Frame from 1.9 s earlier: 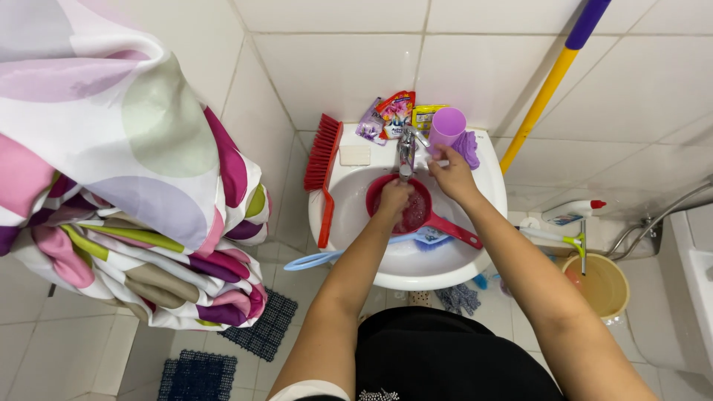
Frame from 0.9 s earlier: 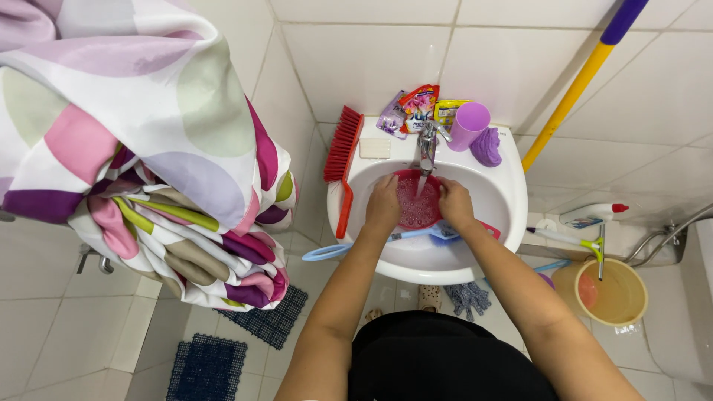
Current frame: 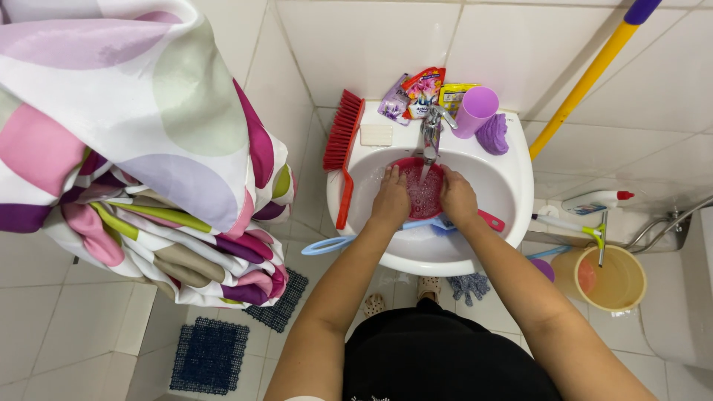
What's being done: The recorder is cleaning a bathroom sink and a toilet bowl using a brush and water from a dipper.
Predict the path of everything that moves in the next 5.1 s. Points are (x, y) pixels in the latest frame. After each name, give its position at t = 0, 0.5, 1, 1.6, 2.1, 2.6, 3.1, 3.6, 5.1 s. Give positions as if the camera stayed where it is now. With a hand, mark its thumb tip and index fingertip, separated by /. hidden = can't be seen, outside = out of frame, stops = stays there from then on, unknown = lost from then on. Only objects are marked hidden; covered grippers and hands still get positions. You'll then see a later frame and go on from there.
light blue toilet brush: (403, 226) (403, 226) (403, 226) (403, 226) (403, 226) (403, 226) (403, 226) (403, 226) (393, 242)
chrome faucet lever: (446, 117) (446, 117) (446, 117) (446, 117) (446, 117) (446, 117) (446, 117) (446, 117) (430, 125)
left hand: (402, 189)/(403, 173) (406, 191)/(402, 176) (413, 179)/(411, 171) (418, 174)/(419, 170) (420, 175)/(422, 172) (411, 166)/(412, 158) (407, 170)/(409, 167) (429, 167)/(428, 169) (410, 205)/(411, 192)
right hand: (445, 179)/(441, 167) (444, 179)/(440, 166) (459, 154)/(458, 145) (458, 140)/(461, 125) (454, 143)/(458, 124) (453, 145)/(456, 128) (417, 172)/(415, 168) (431, 179)/(431, 168) (442, 155)/(439, 132)

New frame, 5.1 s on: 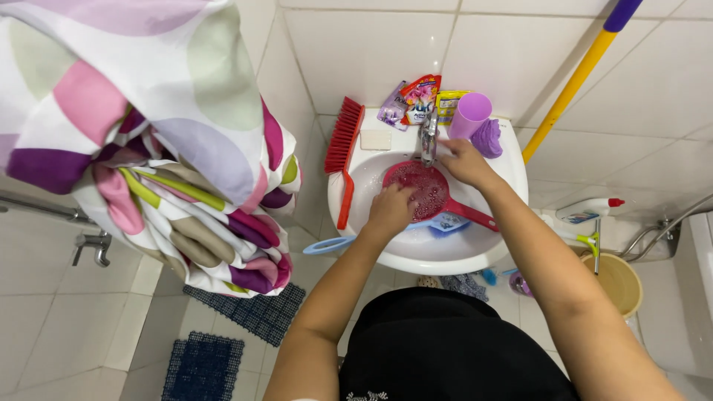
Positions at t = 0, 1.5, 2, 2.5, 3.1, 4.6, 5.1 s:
red plastic water dipper: (421, 190) outside outside outside outside outside outside
light blue toilet brush: (403, 228) (608, 291) outside outside outside outside outside
chrome faucet lever: (432, 125) (474, 146) hidden hidden hidden hidden hidden
left hand: (414, 203)/(415, 191) (535, 288)/(541, 273) outside outside outside outside outside
right hand: (443, 155)/(440, 133) outside outside outside outside outside outside

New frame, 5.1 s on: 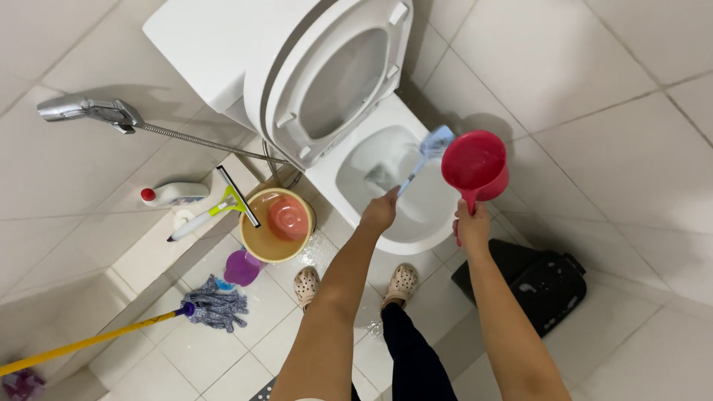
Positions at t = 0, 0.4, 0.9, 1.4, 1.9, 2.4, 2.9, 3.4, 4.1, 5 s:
red plastic water dipper: (476, 167) (487, 209) (449, 266) (406, 240) (482, 243) (490, 212) (495, 204) (467, 159) (481, 132) (436, 181)
light blue toilet brush: (413, 173) (436, 191) (379, 236) (332, 233) (407, 245) (410, 193) (446, 208) (407, 182) (428, 170) (353, 251)
left hand: (390, 194)/(394, 180) (416, 215)/(417, 203) (356, 265)/(360, 250) (328, 273)/(329, 257) (391, 261)/(392, 254) (399, 218)/(392, 208) (451, 228)/(448, 230) (413, 201)/(418, 205) (416, 202)/(411, 183) (345, 299)/(338, 276)
right hand: (463, 197)/(462, 206) (476, 237)/(475, 245) (434, 297)/(432, 306) (390, 272)/(391, 277) (468, 267)/(467, 274) (493, 245)/(490, 250) (486, 241)/(492, 240) (461, 206)/(467, 207) (463, 177)/(469, 174) (425, 231)/(431, 222)

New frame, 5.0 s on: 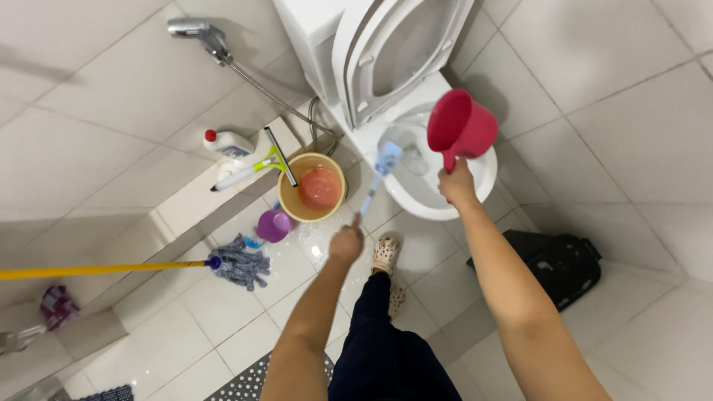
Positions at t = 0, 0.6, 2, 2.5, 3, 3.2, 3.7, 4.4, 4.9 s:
red plastic water dipper: (460, 127) (516, 219) (420, 134) (243, 239) outside outside outside outside outside
light blue toilet brush: (372, 189) (459, 220) (352, 177) (133, 371) outside outside outside outside outside
left hand: (358, 231)/(354, 211) (437, 254)/(436, 235) (343, 226)/(340, 219) (222, 376)/(219, 371) outside outside outside outside outside
right hand: (442, 172)/(449, 167) (492, 245)/(499, 247) (438, 178)/(447, 176) (286, 270)/(289, 252) outside outside outside outside outside

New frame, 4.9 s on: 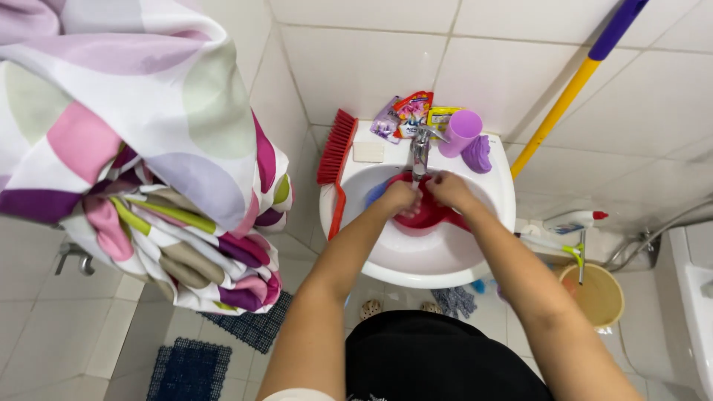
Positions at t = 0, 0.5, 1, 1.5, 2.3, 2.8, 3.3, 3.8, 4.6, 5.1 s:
left hand: (421, 194)/(422, 197) (416, 181)/(416, 182) (396, 188)/(398, 183) (392, 193)/(392, 188) (390, 203)/(389, 203) (394, 203)/(392, 202) (392, 199)/(392, 202) (391, 199)/(391, 203) (393, 199)/(392, 201) (402, 186)/(403, 181)
right hand: (429, 182)/(432, 184) (411, 182)/(403, 183) (406, 198)/(399, 198) (441, 213)/(440, 190) (435, 213)/(435, 183) (434, 212)/(434, 185) (433, 213)/(433, 186) (434, 211)/(433, 186) (432, 212)/(434, 186) (441, 163)/(441, 148)

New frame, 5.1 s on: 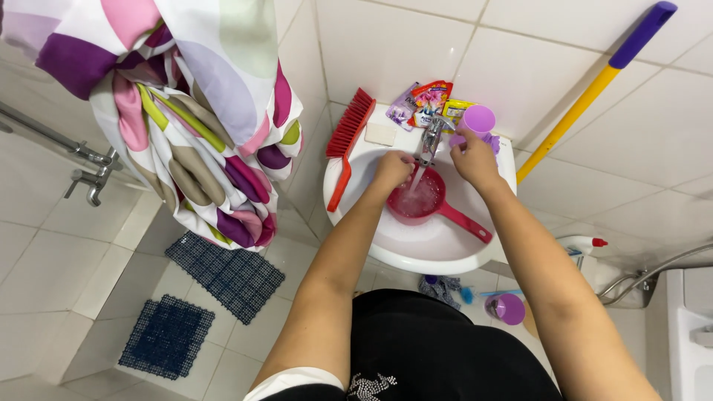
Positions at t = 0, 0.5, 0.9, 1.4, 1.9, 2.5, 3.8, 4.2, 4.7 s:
red plastic water dipper: (419, 196) (419, 196) (419, 196) (419, 196) (419, 196) (422, 186) (537, 249) (632, 360) outside
light blue toilet brush: (372, 182) (372, 182) (372, 182) hidden hidden hidden (385, 241) (474, 214) (667, 373)
left hand: (412, 166)/(414, 162) (414, 166)/(417, 164) (406, 154)/(407, 154) (402, 148)/(404, 148) (403, 152)/(404, 151) (409, 171)/(410, 163) (408, 236)/(405, 234) (471, 231)/(468, 219) (644, 383)/(644, 375)
right hand: (455, 146)/(457, 132) (451, 139)/(456, 119) (446, 143)/(459, 118) (450, 143)/(457, 117) (448, 144)/(456, 118) (437, 199)/(450, 201) (522, 277)/(526, 286) (594, 382)/(593, 384) outside

